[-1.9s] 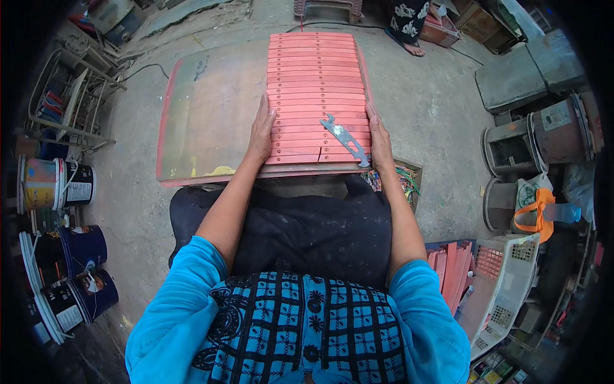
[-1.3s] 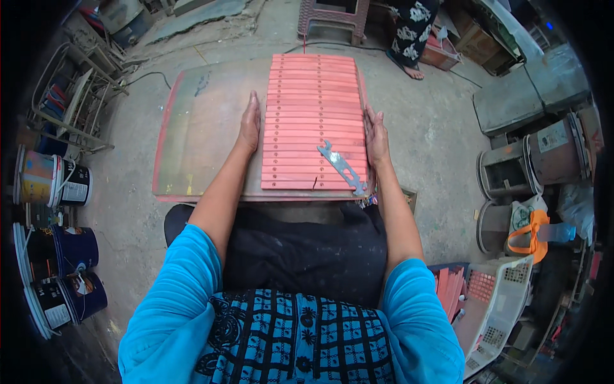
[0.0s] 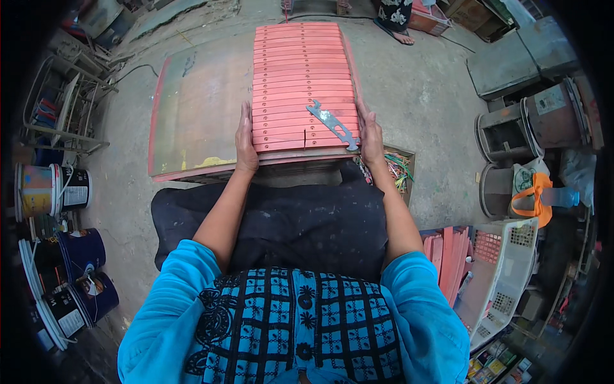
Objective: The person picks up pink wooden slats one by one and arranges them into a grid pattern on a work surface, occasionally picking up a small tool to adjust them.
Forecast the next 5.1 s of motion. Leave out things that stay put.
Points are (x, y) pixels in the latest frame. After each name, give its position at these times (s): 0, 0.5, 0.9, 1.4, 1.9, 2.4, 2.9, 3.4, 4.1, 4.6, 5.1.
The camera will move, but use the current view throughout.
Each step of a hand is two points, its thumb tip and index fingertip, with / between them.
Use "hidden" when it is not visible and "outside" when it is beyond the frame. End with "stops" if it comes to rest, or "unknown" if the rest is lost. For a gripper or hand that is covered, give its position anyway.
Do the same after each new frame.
bunch of pink wooden slats: hidden hidden (500, 319) (474, 312) (485, 309) (515, 309) (560, 336) (173, 258) (128, 136) (172, 65) (181, 60)
left hand: (241, 119)/(245, 105) (246, 119)/(248, 104) (220, 109)/(225, 99) (211, 108)/(209, 102) (215, 128)/(200, 114) (227, 124)/(207, 105) (315, 178)/(318, 110) (260, 232)/(209, 136) (155, 151)/(131, 111) (184, 133)/(167, 120) unknown
right hand: (374, 112)/(359, 100) (376, 114)/(364, 106) (491, 190)/(502, 180) (475, 304)/(474, 308) (478, 248)/(491, 245) (525, 281)/(537, 285) (542, 293)/(575, 214) (330, 200)/(332, 84) (196, 126)/(172, 88) (209, 68)/(208, 41) (212, 63)/(211, 37)

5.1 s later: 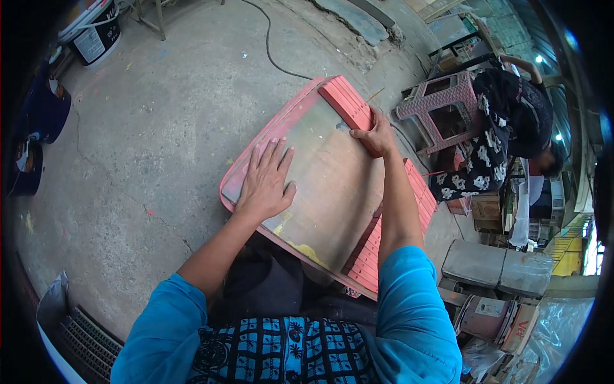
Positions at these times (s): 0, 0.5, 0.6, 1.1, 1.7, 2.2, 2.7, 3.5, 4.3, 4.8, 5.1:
single pink wooden slat: hidden hidden hidden hidden hidden hidden hidden hidden (392, 375) (471, 360) (446, 319)
right hand: (353, 134)/(371, 108) (353, 135)/(371, 106) (353, 134)/(371, 106) (351, 132)/(370, 104) (444, 191)/(466, 160) (419, 373)/(430, 372) (401, 380)/(405, 381) (403, 357)/(403, 357) (404, 379)/(404, 377) (474, 380)/(479, 375) (462, 323)/(464, 318)

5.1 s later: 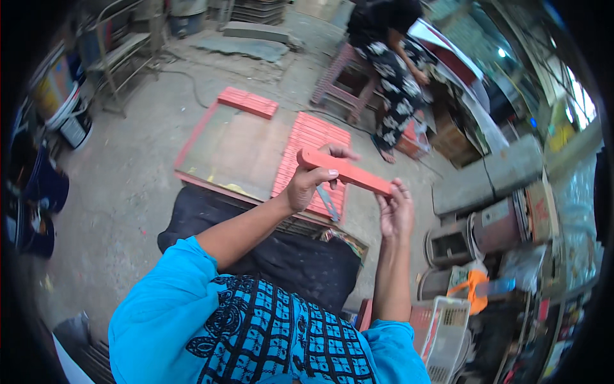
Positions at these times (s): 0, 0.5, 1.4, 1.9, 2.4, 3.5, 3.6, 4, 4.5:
single pink wooden slat: (345, 172) (224, 124) (247, 111) stops
left hand: (330, 172)/(343, 146) (214, 130)/(217, 127) (231, 137)/(239, 135) (229, 139)/(240, 138) (436, 366)/(522, 353) (112, 182)/(109, 178) (107, 189)/(104, 186) (104, 202)/(102, 203) (122, 212)/(119, 209)
right hand: (397, 186)/(397, 181) (257, 133)/(255, 130) (262, 119)/(264, 114) (320, 169)/(322, 159) (450, 314)/(452, 313) (430, 315)/(431, 326) (428, 310)/(428, 324) (432, 309)/(435, 325) (432, 310)/(435, 321)

